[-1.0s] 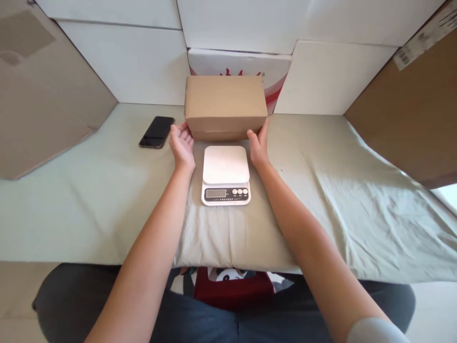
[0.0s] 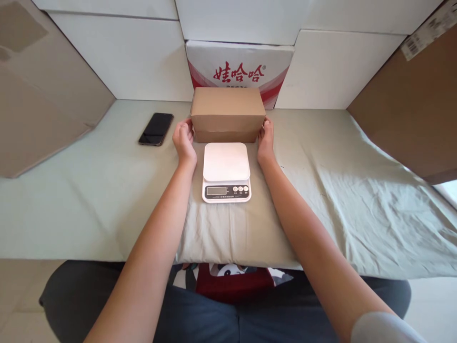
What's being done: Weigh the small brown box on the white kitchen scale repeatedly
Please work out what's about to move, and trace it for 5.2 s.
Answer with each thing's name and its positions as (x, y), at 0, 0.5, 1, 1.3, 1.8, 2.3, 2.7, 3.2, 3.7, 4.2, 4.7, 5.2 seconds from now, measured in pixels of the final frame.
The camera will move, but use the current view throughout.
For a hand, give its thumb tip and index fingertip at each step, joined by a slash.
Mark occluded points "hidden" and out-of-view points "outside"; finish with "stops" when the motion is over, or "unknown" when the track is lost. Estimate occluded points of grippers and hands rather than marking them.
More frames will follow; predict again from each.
small brown cardboard box: (228, 114) (228, 114) (227, 113) (223, 95) (237, 142) stops
left hand: (184, 121)/(190, 121) (188, 121)/(192, 120) (188, 117)/(196, 121) (182, 124)/(187, 118) (187, 180)/(190, 158) (185, 171)/(187, 153) (187, 169)/(189, 151) (188, 169)/(190, 152) (185, 169)/(186, 149) stops

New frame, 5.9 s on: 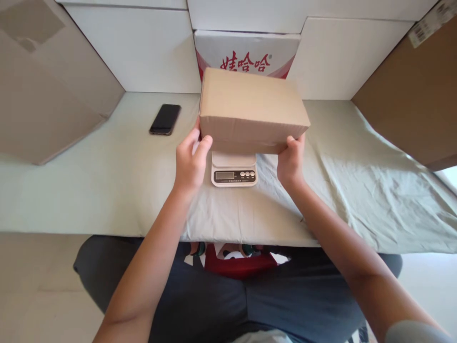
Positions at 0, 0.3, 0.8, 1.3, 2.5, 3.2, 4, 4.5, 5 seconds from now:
small brown cardboard box: (251, 111) (245, 101) (238, 105) (238, 106) (240, 122) stops
left hand: (211, 134)/(214, 124) (216, 122)/(216, 117) (212, 126)/(214, 117) (210, 128)/(210, 111) (206, 153)/(202, 134) (204, 153)/(201, 136) (184, 151)/(180, 135) (172, 145)/(186, 132) (179, 144)/(191, 132)
right hand: (285, 135)/(286, 118) (271, 111)/(273, 102) (260, 117)/(262, 107) (260, 120)/(262, 110) (268, 153)/(271, 131) (270, 152)/(272, 130) (290, 143)/(295, 123) (294, 138)/(292, 131) (284, 140)/(285, 129)

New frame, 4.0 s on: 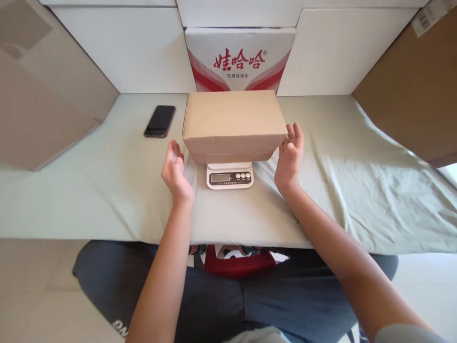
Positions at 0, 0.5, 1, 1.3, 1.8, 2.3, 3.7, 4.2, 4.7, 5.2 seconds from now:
small brown cardboard box: (233, 127) (233, 127) (234, 126) (234, 127) (234, 127) (234, 127) (236, 86) (229, 105) stops
left hand: (178, 155)/(174, 138) (166, 150)/(180, 135) (172, 149)/(186, 135) (173, 148)/(186, 134) (173, 146)/(186, 134) (173, 146)/(184, 134) (173, 111)/(196, 101) (187, 114)/(199, 110) (191, 116)/(198, 108) (190, 120)/(195, 109)
right hand: (286, 144)/(292, 123) (291, 138)/(290, 130) (280, 141)/(282, 129) (291, 139)/(286, 129) (292, 137)/(285, 131) (290, 138)/(283, 131) (275, 109)/(272, 95) (259, 111)/(256, 101) (258, 111)/(257, 103) (259, 116)/(259, 107)

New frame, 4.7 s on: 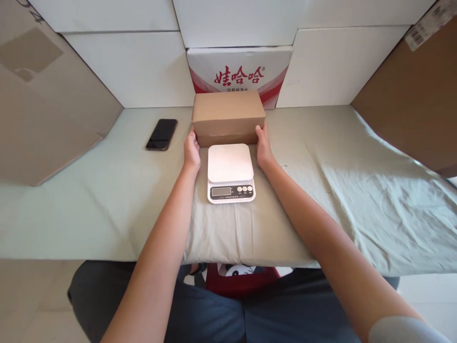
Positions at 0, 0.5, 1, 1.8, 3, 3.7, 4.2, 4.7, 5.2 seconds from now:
small brown cardboard box: (228, 118) (229, 118) (230, 118) (233, 123) (232, 142) (232, 142) (232, 142) (232, 142) (236, 131)
left hand: (192, 129)/(198, 121) (190, 133)/(195, 122) (195, 131)/(202, 127) (188, 167)/(197, 146) (187, 174)/(196, 159) (176, 172)/(178, 149) (180, 172)/(184, 149) (183, 170)/(191, 152) (171, 153)/(194, 139)
right hand: (258, 124)/(256, 116) (258, 128)/(259, 120) (253, 128)/(252, 120) (276, 157)/(271, 134) (270, 169)/(266, 152) (283, 166)/(285, 143) (283, 164)/(278, 143) (280, 164)/(269, 146) (284, 164)/(275, 136)

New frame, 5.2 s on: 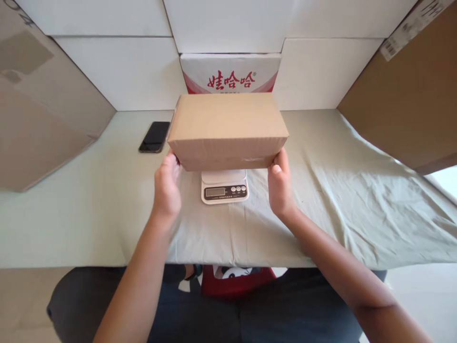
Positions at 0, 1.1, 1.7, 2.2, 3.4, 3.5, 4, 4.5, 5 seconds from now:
small brown cardboard box: (228, 131) (223, 118) (223, 118) (222, 118) (223, 144) stops
left hand: (164, 153)/(187, 140) (185, 126)/(195, 123) (184, 124)/(197, 121) unknown
right hand: (274, 163)/(266, 136) (246, 130)/(252, 121) (244, 133)/(245, 121) (241, 134)/(245, 120) (255, 172)/(256, 155) (255, 171)/(256, 154) (256, 170)/(258, 150) (268, 163)/(272, 144) (270, 160)/(270, 144)

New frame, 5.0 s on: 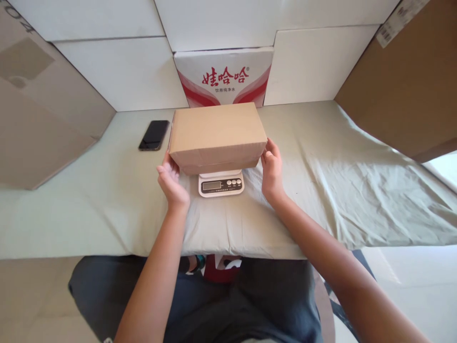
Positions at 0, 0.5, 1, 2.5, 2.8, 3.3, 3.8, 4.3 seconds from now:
small brown cardboard box: (217, 139) (218, 139) (218, 139) (218, 117) (218, 117) (218, 117) (217, 128) (219, 138)
left hand: (155, 165)/(173, 146) (157, 167)/(176, 149) (163, 166)/(182, 151) (175, 126)/(189, 122) (173, 127)/(188, 122) (177, 126)/(193, 123) (162, 156)/(179, 140) (162, 165)/(182, 149)
right hand: (264, 153)/(264, 137) (262, 152)/(257, 139) (256, 156)/(250, 142) (242, 129)/(247, 117) (242, 132)/(244, 119) (239, 134)/(239, 118) (248, 156)/(249, 132) (248, 165)/(250, 144)

